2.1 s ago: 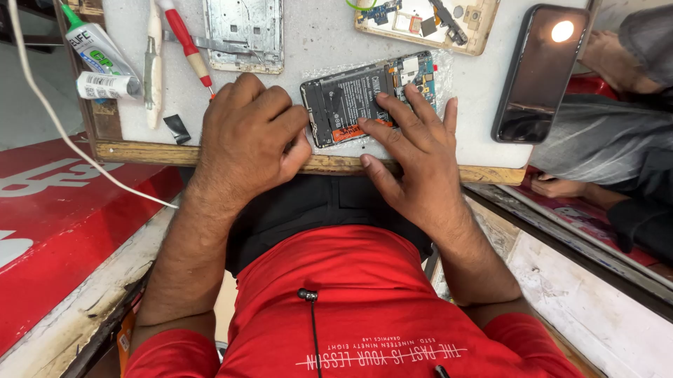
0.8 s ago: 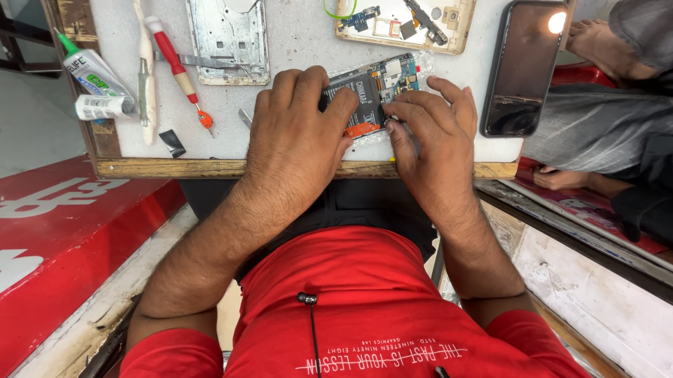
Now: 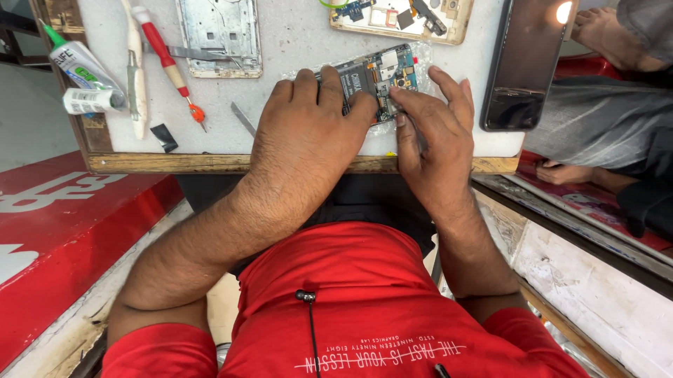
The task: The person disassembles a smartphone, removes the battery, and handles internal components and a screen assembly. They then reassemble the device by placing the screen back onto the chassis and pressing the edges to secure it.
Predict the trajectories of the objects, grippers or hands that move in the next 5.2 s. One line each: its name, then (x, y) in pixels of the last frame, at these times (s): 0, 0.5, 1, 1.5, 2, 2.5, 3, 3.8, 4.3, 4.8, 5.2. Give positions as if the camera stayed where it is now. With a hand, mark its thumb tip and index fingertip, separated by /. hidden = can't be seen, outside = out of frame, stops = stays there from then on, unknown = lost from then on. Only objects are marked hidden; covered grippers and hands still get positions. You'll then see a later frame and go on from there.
opened smartphone chassis with circuit board and screen: (354, 90) (351, 94) (348, 96) (363, 94) (368, 94) (354, 102) (343, 97) (343, 96) (361, 97) (343, 98) (347, 97)
black battery with orange strip: (347, 90) (344, 92) (253, 3) (243, 17) stops
left hand: (348, 118)/(344, 101) (327, 104)/(339, 74) (231, 32)/(244, 3) (353, 65)/(367, 46) (368, 58)/(380, 44) (396, 67)/(382, 66) (396, 62)/(383, 64) (396, 67)/(385, 63) (375, 60)/(386, 45) (90, 11)/(85, 15) (174, 72)/(165, 47)
right hand: (399, 116)/(393, 94) (409, 118)/(401, 103) (404, 116)/(406, 102) (398, 118)/(407, 98) (393, 118)/(403, 101) (396, 120)/(407, 105) (398, 117)/(409, 102) (395, 115)/(408, 102) (395, 116)/(408, 102) (395, 117)/(403, 103) (399, 114)/(401, 101)

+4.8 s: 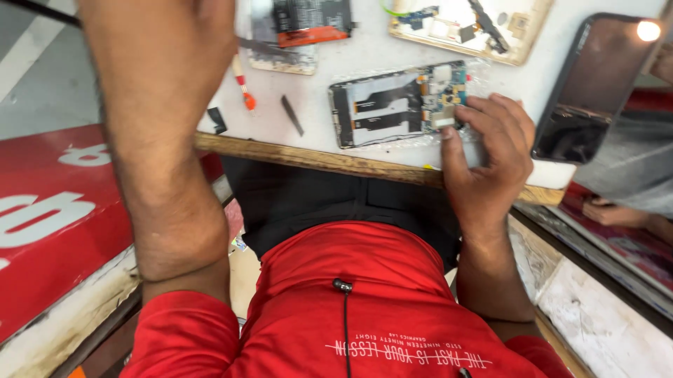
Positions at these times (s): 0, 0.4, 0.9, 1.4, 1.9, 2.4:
metal tweezers: (258, 46) (265, 44) (253, 46) (246, 34) (202, 15) (358, 46)
red screwdriver: (239, 73) (239, 73) (239, 73) (239, 88) (242, 78) (218, 59)
left hand: outside/(181, 0) (245, 60)/(242, 36) (233, 56)/(239, 41) (223, 57)/(223, 38) (192, 37)/(196, 15) (337, 62)/(345, 42)

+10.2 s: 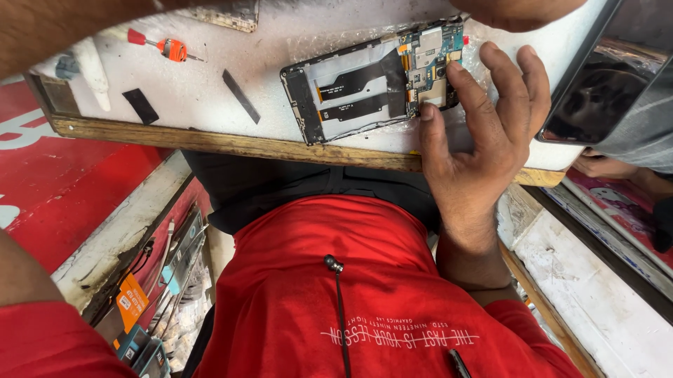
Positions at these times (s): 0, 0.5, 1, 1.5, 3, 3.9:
opened smartphone chassis with circuit board and screen: (373, 81) (373, 89) (373, 89) (396, 84) (461, 68) (475, 81)
right hand: (430, 105)/(447, 72) (451, 114)/(470, 83) (471, 110)/(481, 78) (469, 111)/(479, 85) (384, 159)/(499, 49) (390, 162)/(500, 65)

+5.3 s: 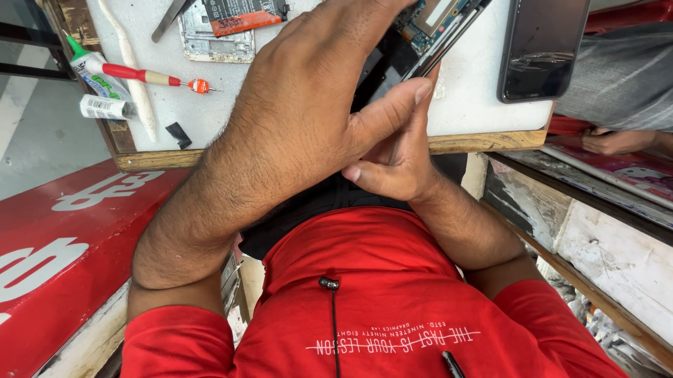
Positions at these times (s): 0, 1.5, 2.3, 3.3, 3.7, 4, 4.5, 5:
opened smartphone chassis with circuit board and screen: (410, 44) (423, 52) (425, 120) (418, 139) (417, 150) (419, 156) (417, 156) (411, 143)
left hand: (404, 101)/outside (450, 107)/(422, 11) (410, 123)/(407, 42) (380, 120)/(382, 88) (360, 121)/(372, 92) (364, 144)/(375, 105) (373, 160)/(372, 133) (378, 146)/(366, 85)
right hand: (351, 166)/(418, 60) (467, 89)/(410, 64) (473, 132)/(426, 95) (467, 160)/(424, 117) (466, 172)/(426, 125) (466, 174)/(430, 119) (468, 180)/(424, 129) (464, 161)/(419, 109)

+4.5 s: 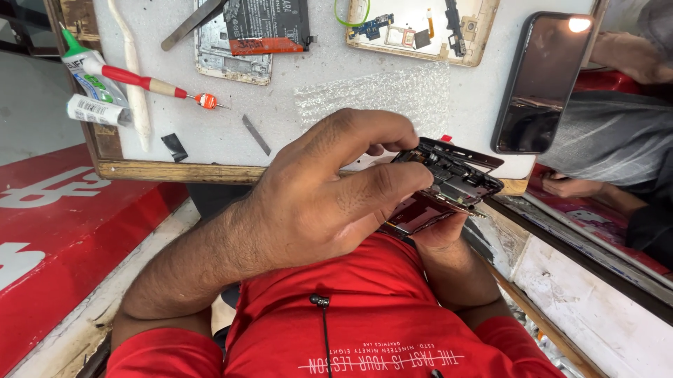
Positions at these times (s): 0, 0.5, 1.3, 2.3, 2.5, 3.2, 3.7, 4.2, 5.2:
opened smartphone chassis with circuit board and screen: (433, 191) (428, 179) (440, 158) (430, 162) (443, 155) (444, 166) (441, 164) stops
left hand: (409, 196)/(423, 175) (409, 182)/(414, 130) (400, 214)/(438, 134) (419, 211)/(453, 116) (424, 206)/(465, 117) (420, 217)/(477, 126) (416, 220)/(484, 118) (422, 220)/(482, 109) (424, 216)/(478, 109)
right hand: (466, 213)/(429, 163) (466, 197)/(427, 144) (497, 181)/(459, 113) (475, 163)/(452, 107) (490, 165)/(468, 103) (490, 162)/(469, 112) (480, 149)/(456, 113) (444, 135)/(497, 117) (456, 128)/(476, 116)

